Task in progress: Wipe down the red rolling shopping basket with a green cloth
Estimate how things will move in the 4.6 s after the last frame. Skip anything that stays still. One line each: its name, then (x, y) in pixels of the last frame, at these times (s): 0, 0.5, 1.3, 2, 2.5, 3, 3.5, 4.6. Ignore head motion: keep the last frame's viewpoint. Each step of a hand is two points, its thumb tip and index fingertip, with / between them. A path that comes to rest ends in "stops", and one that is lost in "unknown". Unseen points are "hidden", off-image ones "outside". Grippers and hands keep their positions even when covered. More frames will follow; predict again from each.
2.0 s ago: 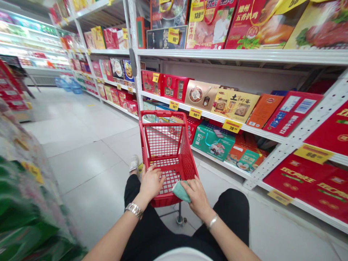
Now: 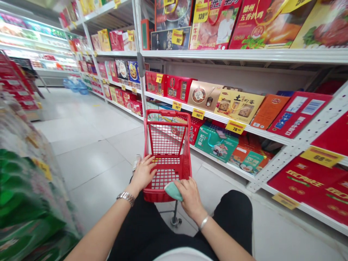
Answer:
red rolling shopping basket: (167, 159) (170, 159) (169, 164) (170, 164) (177, 170) (181, 167) (186, 168) (183, 169)
green cloth: (174, 191) (162, 193) (180, 175) (169, 184) (183, 182) (205, 162) (211, 164) (204, 171)
left hand: (154, 169)/(156, 167) (157, 171)/(156, 167) (151, 175)/(152, 174) (160, 183)/(164, 177) (158, 190)/(160, 185) (153, 177)/(155, 174) (157, 181)/(156, 178) (156, 178)/(158, 175)
right hand: (183, 194)/(173, 183) (173, 196)/(161, 186) (185, 179)/(176, 171) (174, 186)/(167, 177) (188, 186)/(180, 176) (212, 166)/(204, 157) (216, 167)/(210, 157) (212, 170)/(201, 165)

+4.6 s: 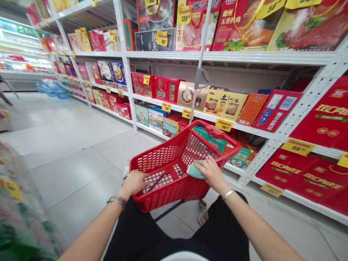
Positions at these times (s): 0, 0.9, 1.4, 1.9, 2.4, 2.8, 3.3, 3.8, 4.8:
red rolling shopping basket: (175, 172) (163, 156) (167, 158) (171, 153) (173, 150) (173, 149) (172, 152) (166, 151) (158, 152)
green cloth: (196, 171) (174, 159) (208, 159) (195, 154) (189, 143) (202, 137) (189, 143) (175, 146) (185, 148)
left hand: (148, 184)/(149, 180) (162, 157)/(164, 155) (162, 158)/(165, 158) (161, 149)/(161, 148) (168, 142)/(171, 147) (159, 144)/(161, 144) (156, 145)/(160, 145) (151, 148)/(157, 147) (155, 158)/(156, 145)
right hand: (203, 169)/(193, 165) (180, 158)/(176, 158) (215, 164)/(205, 156) (201, 160)/(193, 152) (195, 152)/(186, 142) (203, 139)/(201, 136) (185, 143)/(188, 139) (179, 148)/(177, 139) (184, 148)/(183, 143)

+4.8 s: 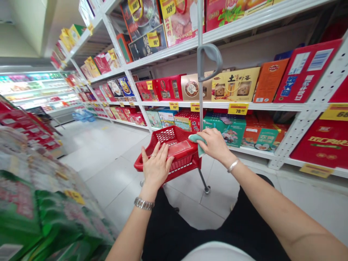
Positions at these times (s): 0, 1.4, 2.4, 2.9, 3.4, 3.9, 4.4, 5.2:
red rolling shopping basket: (173, 151) (193, 151) (195, 158) (192, 154) (191, 158) (190, 156) (187, 158) (185, 160)
green cloth: (198, 141) (196, 190) (204, 155) (188, 152) (201, 155) (197, 160) (204, 158) (216, 155)
left hand: (171, 156)/(170, 145) (162, 151)/(167, 144) (157, 152)/(161, 147) (160, 150)/(164, 147) (156, 158)/(160, 151) (194, 158)/(190, 149) (188, 160)/(178, 151) (191, 162)/(177, 154)
right hand: (197, 142)/(195, 138) (202, 193)/(197, 176) (207, 160)/(203, 151) (194, 156)/(189, 149) (204, 159)/(199, 151) (199, 163)/(195, 155) (207, 162)/(202, 154) (221, 158)/(215, 150)

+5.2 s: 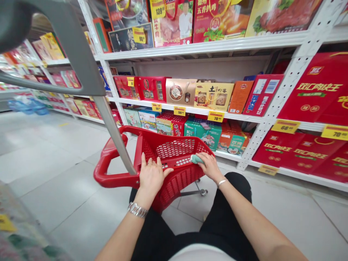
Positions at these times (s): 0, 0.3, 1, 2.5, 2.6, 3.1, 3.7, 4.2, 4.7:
green cloth: (196, 159) (208, 155) (170, 170) (200, 156) (198, 157) (169, 168) (203, 157) (176, 173) (179, 178)
left hand: (172, 167)/(158, 159) (171, 167)/(159, 159) (168, 170)/(160, 163) (171, 173)/(163, 158) (170, 172)/(162, 159) (169, 172)/(162, 161) (175, 174)/(166, 161) stops
right hand: (200, 163)/(195, 155) (209, 159)/(205, 151) (174, 176)/(170, 165) (202, 160)/(199, 150) (200, 162)/(197, 151) (171, 175)/(166, 165) (205, 163)/(204, 154) (177, 188)/(171, 177) (184, 182)/(177, 179)

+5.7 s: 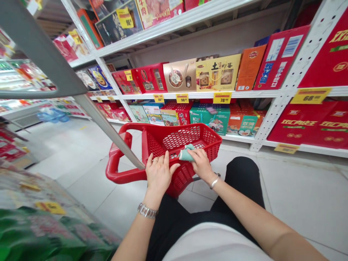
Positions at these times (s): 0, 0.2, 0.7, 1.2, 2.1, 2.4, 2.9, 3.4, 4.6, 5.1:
green cloth: (186, 154) (187, 159) (185, 152) (183, 151) (182, 149) (181, 154) (177, 157) (193, 148) (176, 157) (202, 146)
right hand: (193, 159)/(185, 151) (198, 163)/(187, 161) (191, 152)/(183, 146) (187, 155)/(179, 147) (188, 153)/(180, 144) (188, 159)/(178, 153) (185, 160)/(176, 154) (201, 151)/(192, 146) (183, 160)/(175, 153) (209, 149)/(201, 143)

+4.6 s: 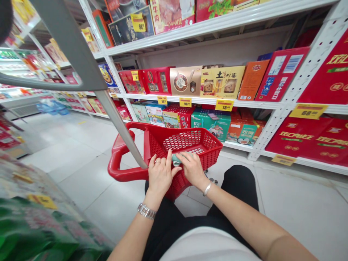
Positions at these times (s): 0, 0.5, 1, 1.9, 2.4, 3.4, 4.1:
red rolling shopping basket: (170, 156) (173, 157) (172, 157) (171, 152) (169, 149) (171, 151) (164, 154)
green cloth: (176, 159) (202, 150) (211, 147) (195, 150) (203, 151) (190, 165) (176, 181)
left hand: (178, 164)/(171, 151) (181, 166)/(173, 151) (181, 166)/(172, 151) (159, 151)/(156, 145) (180, 154)/(175, 148) (173, 157)/(173, 159) (167, 167)/(153, 156)
right hand: (183, 163)/(175, 155) (209, 153)/(202, 147) (218, 150)/(211, 144) (202, 153)/(195, 148) (210, 153)/(203, 149) (200, 168)/(191, 162) (187, 183)/(174, 178)

